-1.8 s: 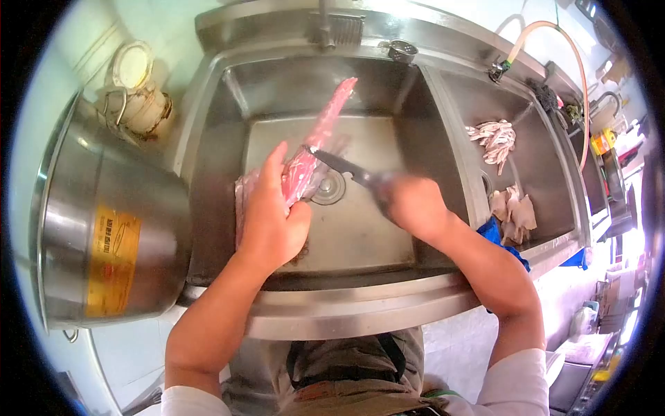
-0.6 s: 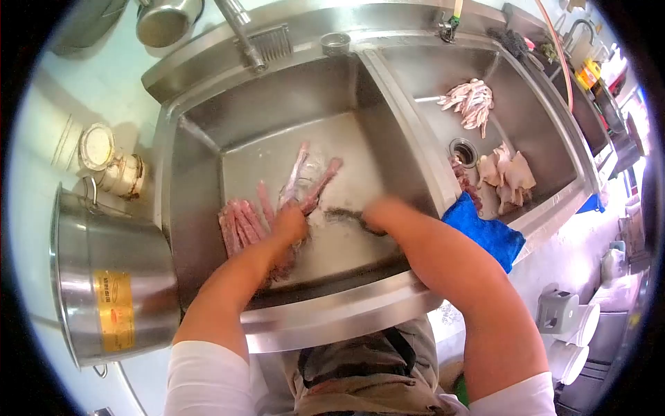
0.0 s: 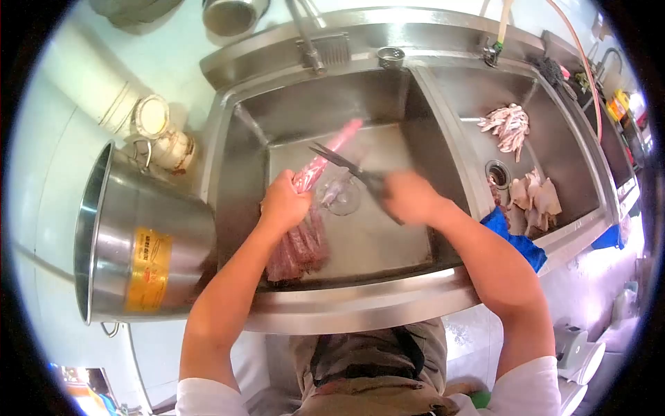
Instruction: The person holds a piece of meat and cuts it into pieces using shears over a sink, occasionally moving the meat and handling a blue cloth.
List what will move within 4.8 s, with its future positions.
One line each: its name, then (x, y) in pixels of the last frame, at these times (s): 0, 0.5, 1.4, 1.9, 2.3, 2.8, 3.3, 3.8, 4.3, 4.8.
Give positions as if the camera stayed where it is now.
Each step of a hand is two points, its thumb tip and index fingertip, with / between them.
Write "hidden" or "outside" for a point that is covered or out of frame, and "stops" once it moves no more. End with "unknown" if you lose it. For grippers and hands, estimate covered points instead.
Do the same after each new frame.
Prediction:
black-handled kitchen shears: (359, 174) (343, 192) (349, 181) (354, 180) (354, 182) (378, 137) (377, 143) (349, 192) (353, 190) (351, 183)
long pink skinned poultry neck: (322, 160) (309, 162) (300, 163) (298, 163) (298, 158) (337, 175) (338, 169) (289, 156) (286, 155) (280, 155)
left hand: (303, 190)/(294, 184) (292, 199)/(281, 190) (287, 203)/(278, 192) (284, 203)/(274, 194) (289, 205)/(281, 197) (330, 213)/(310, 204) (336, 223)/(337, 212) (298, 207)/(301, 193) (295, 208)/(293, 196) (285, 207)/(287, 198)
right hand: (389, 203)/(395, 197) (377, 208)/(382, 200) (373, 207)/(382, 199) (377, 200)/(385, 193) (377, 195)/(385, 190) (354, 161)/(352, 175) (352, 175)/(357, 177) (369, 203)/(379, 197) (372, 200)/(380, 193) (370, 199)/(378, 192)

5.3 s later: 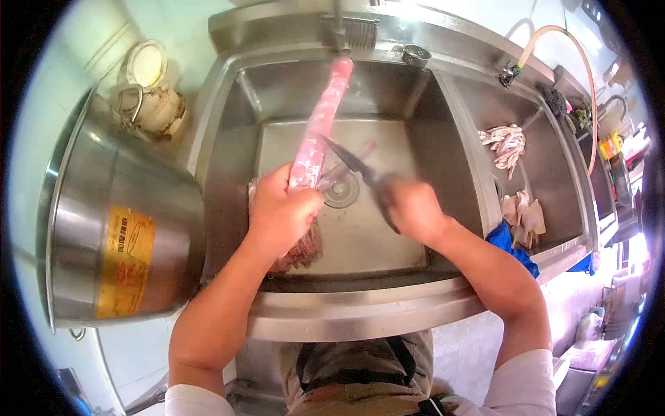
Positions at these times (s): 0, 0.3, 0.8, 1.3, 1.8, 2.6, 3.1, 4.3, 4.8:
black-handled kitchen shears: (371, 177) (363, 188) (364, 182) (369, 173) (374, 167) (363, 183) (365, 183) (363, 178) (370, 174)
long pink skinned poultry neck: (317, 133) (318, 143) (324, 141) (325, 139) (324, 138) (296, 130) (318, 147) stops
left hand: (316, 195)/(319, 182) (316, 198)/(315, 187) (315, 199)/(312, 186) (319, 200)/(321, 194) (316, 199)/(316, 190) (317, 181)/(304, 175) (313, 191)/(298, 179) stops
right hand: (384, 202)/(396, 197) (385, 201)/(397, 196) (384, 197)/(396, 193) (390, 196)/(402, 188) (393, 189)/(405, 184) (390, 203)/(400, 190) (390, 198)/(398, 195) (388, 197)/(399, 191) (392, 200)/(401, 192)

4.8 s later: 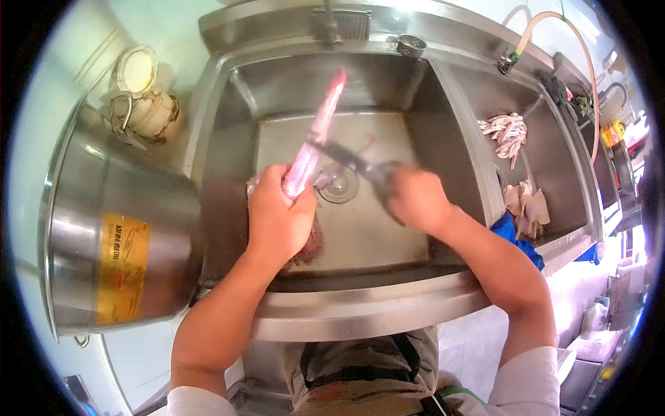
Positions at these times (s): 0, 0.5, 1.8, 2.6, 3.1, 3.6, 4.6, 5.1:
black-handled kitchen shears: (367, 168) (381, 153) (376, 152) (387, 208) (380, 220) (362, 169) (380, 148) (378, 153)
long pink skinned poultry neck: (314, 138) (319, 144) (324, 135) (298, 127) (289, 156) (306, 158) (320, 161) (318, 163)
left hand: (305, 187)/(291, 173) (304, 190)/(293, 172) (310, 188)/(297, 176) (295, 163)/(302, 159) (292, 163)/(297, 161) (303, 163)/(315, 167) (316, 174)/(327, 172) (315, 179)/(328, 173)
right hand: (391, 194)/(400, 185) (401, 189)/(410, 184) (397, 181)/(407, 170) (404, 223)/(408, 219) (406, 221)/(407, 217) (389, 193)/(397, 181) (400, 178)/(408, 174) (399, 176)/(409, 173)

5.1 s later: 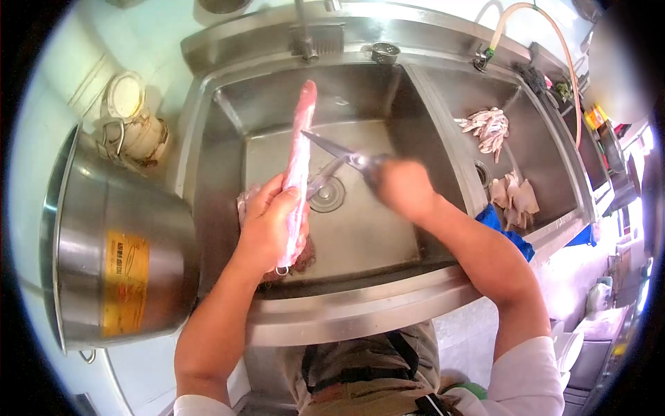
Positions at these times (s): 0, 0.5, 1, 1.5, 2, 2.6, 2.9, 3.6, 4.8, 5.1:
black-handled kitchen shears: (356, 160) (368, 145) (369, 142) (357, 159) (364, 147) (366, 201) (367, 234) (324, 195) (325, 213) (336, 198)
long pink skinned poultry neck: (297, 175) (299, 175) (300, 184) (291, 185) (291, 184) (278, 180) (274, 172) (264, 171) (259, 173) (257, 174)
left hand: (295, 190)/(307, 183) (294, 190)/(307, 181) (311, 200)/(304, 195) (302, 203)/(290, 192) (298, 198)/(295, 178) (272, 177)/(293, 182) (263, 170)/(280, 170) (253, 161)/(273, 165) (250, 161)/(272, 160) (245, 161)/(270, 163)
right hand: (378, 181)/(388, 177) (383, 173)/(392, 166) (386, 171)/(394, 165) (380, 179)/(389, 174) (384, 168)/(395, 158) (385, 212)/(391, 206) (388, 238)/(389, 234) (354, 220)/(357, 205) (351, 222)/(357, 215) (351, 215)/(350, 211)

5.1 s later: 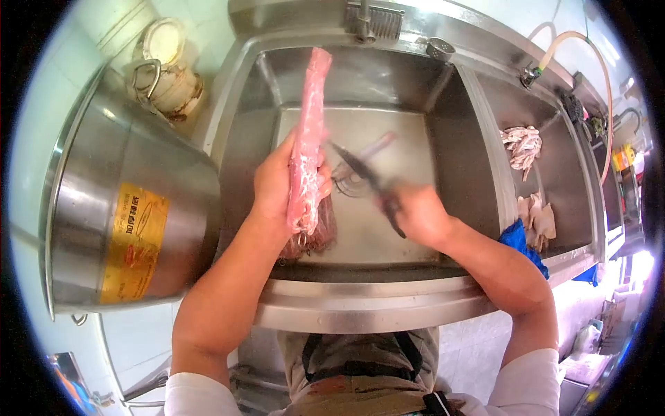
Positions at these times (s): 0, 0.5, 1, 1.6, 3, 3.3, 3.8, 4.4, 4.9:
black-handled kitchen shears: (377, 185) (363, 196) (365, 189) (373, 186) (378, 202) (377, 200) (377, 209) (368, 216) (372, 192)
long pink skinned poultry neck: (308, 144) (307, 144) (310, 147) (318, 146) (299, 158) (302, 157) (292, 154) (297, 155) (303, 151)
left hand: (297, 127)/(323, 135) (295, 128)/(320, 134) (300, 132)/(322, 135) (305, 134)/(331, 141) (308, 131)/(315, 140) (300, 127)/(321, 132) (285, 118)/(307, 127) (287, 124)/(309, 129) (290, 125)/(306, 123)
right hand: (390, 206)/(389, 201) (390, 209)/(390, 202) (388, 202)/(398, 197) (394, 199)/(394, 194) (401, 217)/(408, 204) (398, 211)/(409, 205) (400, 218)/(404, 208) (394, 224)/(402, 215) (395, 208)/(406, 195)

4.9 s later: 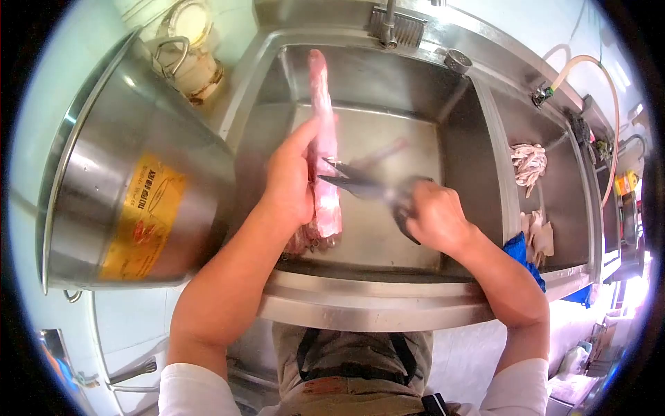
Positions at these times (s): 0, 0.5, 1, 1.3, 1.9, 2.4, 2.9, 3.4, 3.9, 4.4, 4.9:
black-handled kitchen shears: (386, 193) (383, 192) (378, 195) (386, 179) (391, 166) (401, 157) (417, 143) (412, 146) (401, 155) (404, 155) (417, 146)
long pink skinned poultry neck: (325, 146) (330, 150) (331, 152) (336, 149) (346, 157) (349, 159) (354, 164) (363, 179) (349, 177) (344, 174) (342, 174)
left hand: (315, 118)/(329, 118) (323, 126)/(342, 125) (320, 127)/(342, 124) (324, 124)/(350, 119) (337, 136)/(358, 142) (336, 135)/(358, 152) (353, 141)/(372, 140) (379, 188)/(386, 161) (362, 186)/(360, 166) (352, 182)/(344, 176) (351, 184)/(345, 174)
right hand: (406, 211)/(418, 199) (404, 208)/(414, 204) (405, 210)/(405, 204) (406, 198)/(407, 185) (412, 190)/(425, 178) (414, 187)/(423, 179) (425, 175)/(435, 171) (427, 170)/(438, 165) (421, 173)/(432, 170) (427, 177)/(437, 174) (427, 183)/(436, 179)

